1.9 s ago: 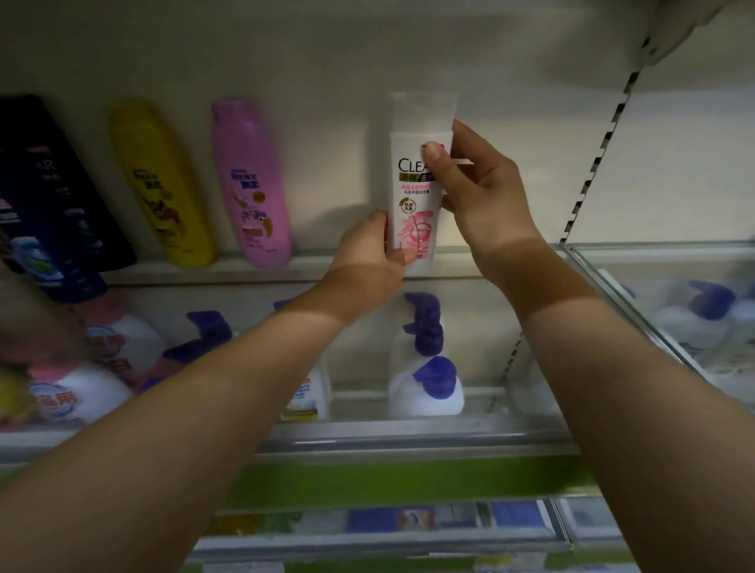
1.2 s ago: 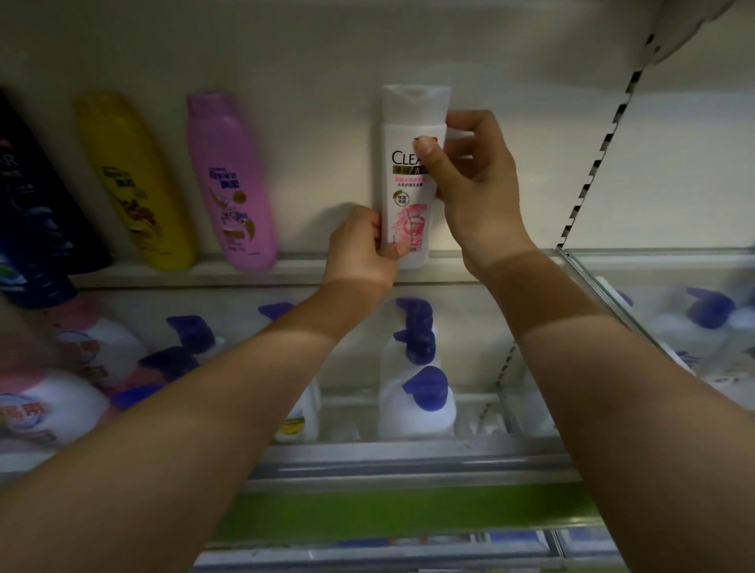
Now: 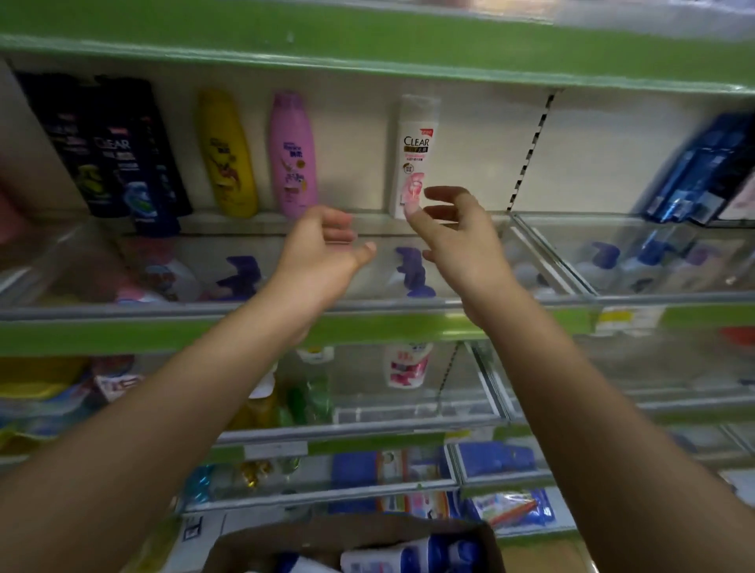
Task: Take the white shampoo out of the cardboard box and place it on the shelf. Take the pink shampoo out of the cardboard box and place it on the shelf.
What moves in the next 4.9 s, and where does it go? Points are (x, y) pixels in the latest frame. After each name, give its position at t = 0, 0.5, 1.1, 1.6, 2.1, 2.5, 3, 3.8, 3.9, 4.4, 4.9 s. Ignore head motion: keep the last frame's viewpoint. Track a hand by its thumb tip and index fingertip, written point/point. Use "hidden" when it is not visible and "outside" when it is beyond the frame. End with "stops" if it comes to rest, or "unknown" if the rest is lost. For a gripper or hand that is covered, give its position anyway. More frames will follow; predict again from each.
left hand: (374, 237)/(353, 217) (249, 510)/(242, 466) outside outside outside outside outside outside outside outside outside
right hand: (408, 202)/(420, 193) (342, 437)/(358, 408) outside outside outside outside outside outside outside outside (277, 568)/(277, 538)

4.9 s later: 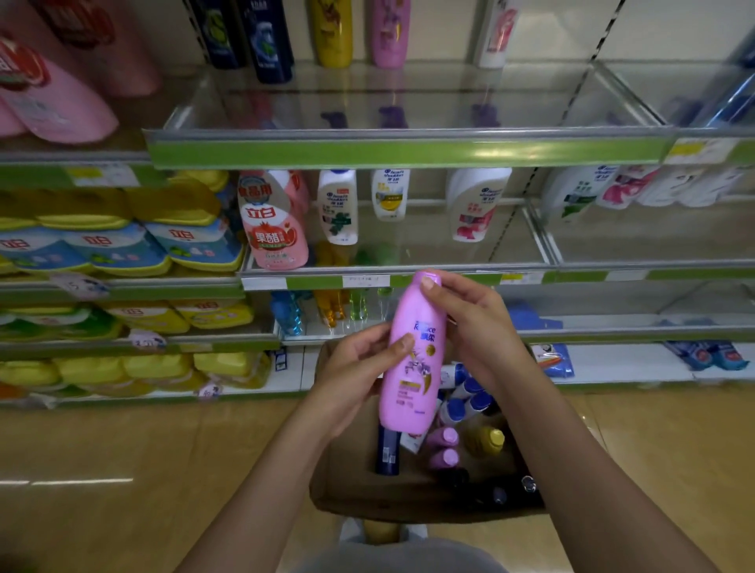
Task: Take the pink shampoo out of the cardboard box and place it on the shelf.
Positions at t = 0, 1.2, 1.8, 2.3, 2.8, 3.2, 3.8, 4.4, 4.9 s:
pink Rejoice shampoo bottle: (414, 353) (427, 274) (426, 265) (441, 225) (416, 97) (397, 40) (400, 28) (398, 16) (395, 16)
left hand: (414, 345)/(415, 330) (445, 328)/(409, 295) (417, 311)/(428, 292) (443, 274)/(437, 247) (420, 145)/(411, 120) (398, 84)/(394, 68) (399, 71)/(397, 54) (395, 49)/(391, 39) (393, 47)/(388, 39)
right hand: (421, 286)/(414, 279) (465, 201)/(423, 201) (412, 183)/(428, 190) (453, 153)/(448, 151) (432, 25)/(418, 12) outside outside outside outside

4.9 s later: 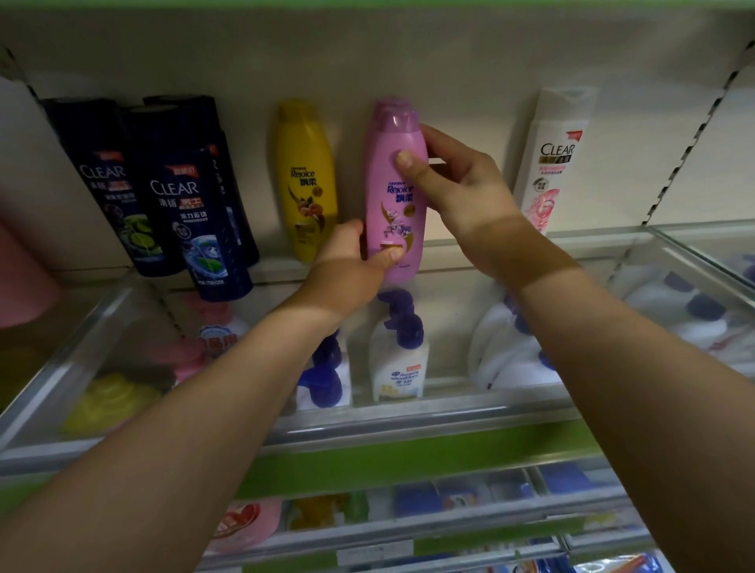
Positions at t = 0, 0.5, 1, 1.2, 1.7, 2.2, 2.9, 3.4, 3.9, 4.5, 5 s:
left hand: (401, 242)/(391, 228) (403, 242)/(391, 227) (383, 257)/(338, 231) (408, 318)/(360, 270) outside outside outside outside outside unknown
right hand: (395, 157)/(399, 134) (395, 158)/(403, 134) (435, 199)/(443, 180) (493, 265)/(484, 236) outside outside outside outside outside outside unknown

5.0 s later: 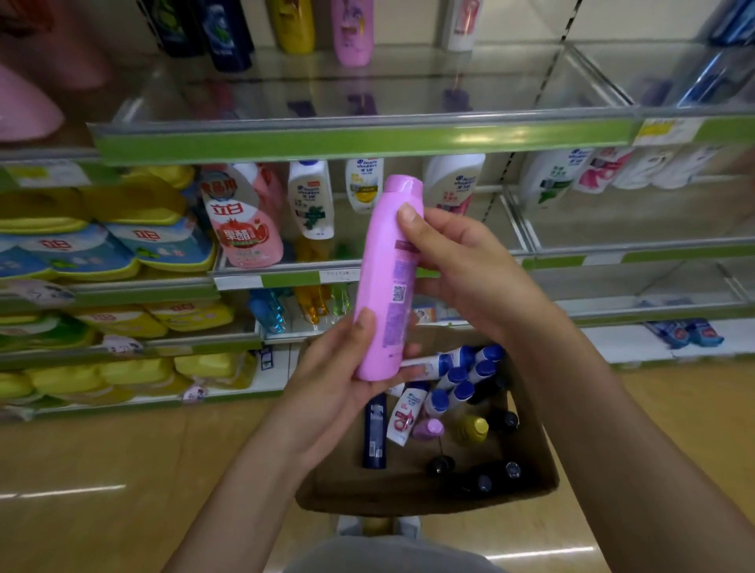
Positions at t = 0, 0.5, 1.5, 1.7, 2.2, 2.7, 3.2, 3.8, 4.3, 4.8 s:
pink Rejoice shampoo bottle: (388, 279) (397, 256) (368, 112) (353, 48) (347, 9) (352, 8) outside stops
left hand: (380, 308)/(391, 299) (379, 305)/(390, 283) (362, 176)/(357, 150) (347, 114)/(341, 94) (343, 66)/(338, 53) (348, 61)/(340, 49) (350, 46)/(346, 36) (349, 44)/(344, 34) (355, 60)/(329, 42) (382, 107)/(370, 75)
right hand: (395, 218)/(377, 230) (405, 219)/(386, 200) (388, 61)/(370, 41) (371, 2)/outside outside outside outside outside outside (432, 66)/(425, 45)

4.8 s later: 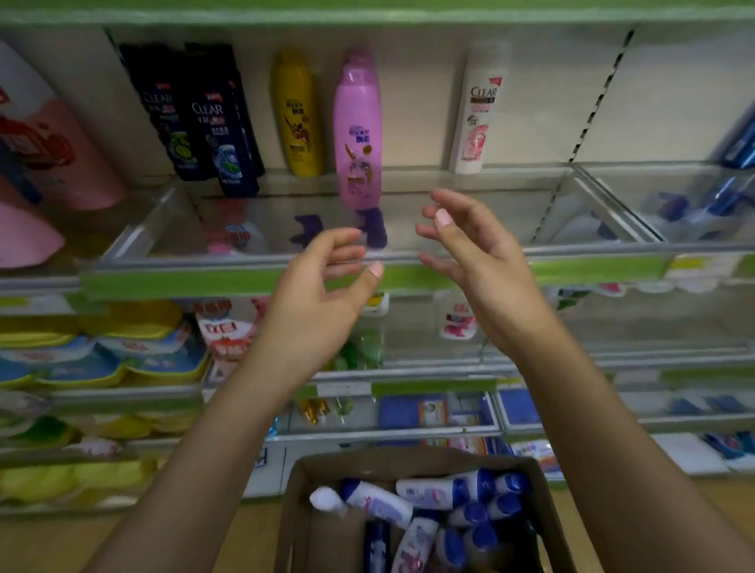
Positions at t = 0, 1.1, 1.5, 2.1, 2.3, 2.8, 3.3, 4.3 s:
pink Rejoice shampoo bottle: outside outside outside outside outside (418, 534) (402, 498) (412, 418)
left hand: (380, 261)/(368, 226) outside outside outside outside/(377, 555) outside/(405, 551) (419, 546)/(397, 484) (398, 466)/(398, 434)
right hand: (436, 217)/(428, 193) outside/(439, 564) outside outside/(427, 558) (431, 562)/(422, 544) (418, 481)/(408, 466) (410, 442)/(396, 424) (427, 369)/(410, 346)

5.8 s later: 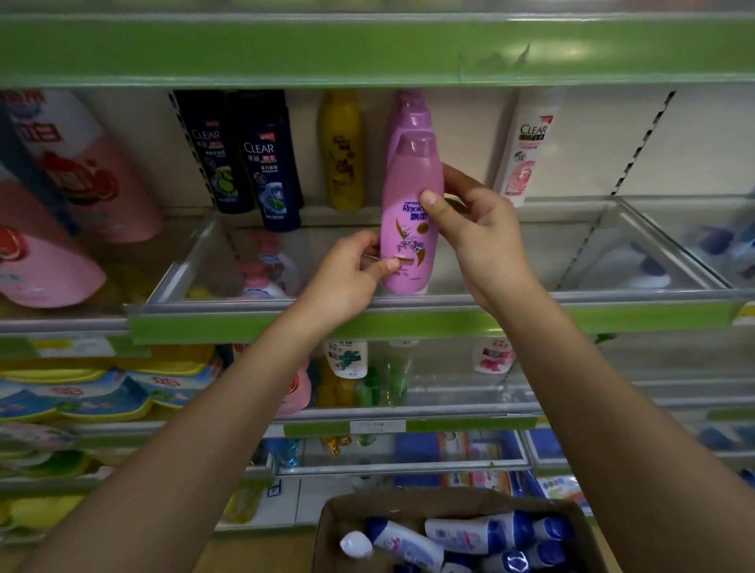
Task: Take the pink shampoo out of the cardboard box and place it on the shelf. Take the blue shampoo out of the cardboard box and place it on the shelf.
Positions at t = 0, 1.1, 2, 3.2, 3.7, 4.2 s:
pink Rejoice shampoo bottle: (412, 214) (416, 204) (396, 216) (396, 216) hidden hidden
left hand: (399, 259)/(402, 243) (403, 244)/(403, 232) (409, 265)/(374, 226) outside outside outside
right hand: (421, 197)/(425, 172) (423, 190)/(432, 162) (482, 210)/(497, 179) outside outside outside/(419, 566)

